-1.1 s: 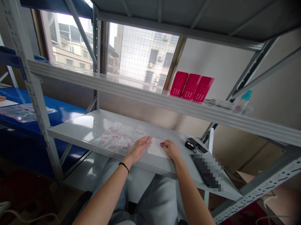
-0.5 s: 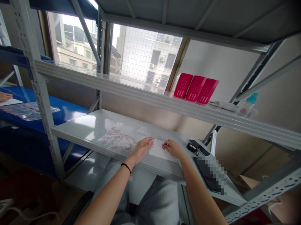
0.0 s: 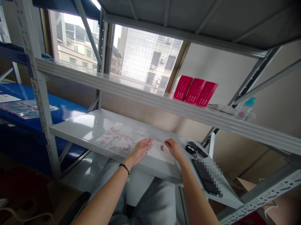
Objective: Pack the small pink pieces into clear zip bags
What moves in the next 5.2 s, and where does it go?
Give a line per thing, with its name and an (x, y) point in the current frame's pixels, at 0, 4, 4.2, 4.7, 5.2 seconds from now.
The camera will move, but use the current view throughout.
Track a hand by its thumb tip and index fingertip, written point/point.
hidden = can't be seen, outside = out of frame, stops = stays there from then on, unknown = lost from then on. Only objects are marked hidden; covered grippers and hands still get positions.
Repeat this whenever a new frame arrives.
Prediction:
clear zip bag: (149, 145) (136, 200) (136, 199) (136, 201) (135, 202)
left hand: (150, 143)/(153, 141) (129, 200)/(130, 209) (130, 200)/(130, 210) (135, 194)/(133, 203) (129, 224)/(142, 192)
right hand: (165, 142)/(164, 144) (136, 215)/(130, 212) (137, 212)/(130, 208) (136, 213)/(127, 203) (140, 208)/(135, 212)

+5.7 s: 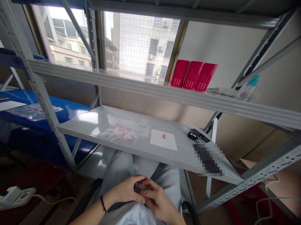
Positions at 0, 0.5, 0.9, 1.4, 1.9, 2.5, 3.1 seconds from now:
clear zip bag: (142, 187) (153, 142) (153, 135) stops
left hand: (145, 206)/(150, 185) (153, 146)/(157, 140) (155, 134)/(157, 132) (157, 137)/(158, 132) (157, 137)/(160, 135) (155, 134)/(158, 132) (155, 134)/(157, 133)
right hand: (145, 199)/(139, 203) (170, 132)/(166, 132) (166, 135)/(163, 136) (168, 130)/(165, 131) (157, 132)/(153, 133) (166, 138)/(163, 138) (165, 136)/(163, 138)

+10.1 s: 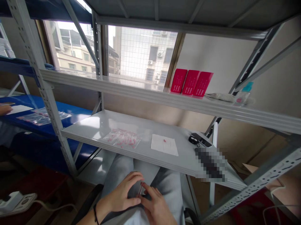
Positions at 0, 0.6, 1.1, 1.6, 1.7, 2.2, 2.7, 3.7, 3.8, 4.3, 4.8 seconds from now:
clear zip bag: (140, 189) (140, 191) (153, 138) (154, 139) (154, 139) (154, 140) (153, 139) (150, 159) (145, 173) (144, 185) (144, 187)
small pink pieces: (165, 141) (165, 141) (165, 141) (165, 141) (165, 141) (156, 135) hidden hidden hidden hidden hidden
left hand: (139, 203)/(145, 182) (142, 211)/(147, 182) (157, 139)/(157, 132) (158, 143)/(158, 135) (158, 142)/(158, 135) (159, 142)/(158, 135) (158, 140)/(158, 135) (152, 152)/(159, 159) (149, 163)/(155, 172) (143, 181)/(141, 188) (144, 182)/(140, 189)
right hand: (145, 205)/(137, 198) (154, 195)/(147, 189) (167, 139)/(163, 140) (165, 140)/(163, 142) (166, 140)/(163, 142) (159, 134)/(158, 135) (165, 139)/(163, 140) (158, 155)/(156, 160) (156, 167)/(154, 172) (148, 184)/(149, 189) (148, 185)/(149, 192)

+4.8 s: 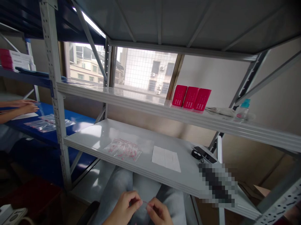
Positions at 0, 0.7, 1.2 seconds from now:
left hand: (143, 201)/(140, 210) (146, 207)/(144, 214) (144, 203)/(139, 209)
right hand: (149, 205)/(149, 214) (144, 207)/(147, 217) (154, 205)/(161, 216)

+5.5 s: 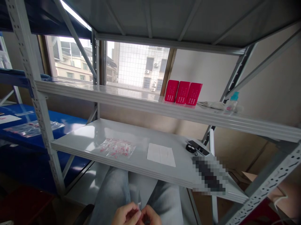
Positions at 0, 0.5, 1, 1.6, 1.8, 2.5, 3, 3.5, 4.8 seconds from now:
clear zip bag: (140, 209) (138, 221) outside outside outside outside outside hidden (134, 181)

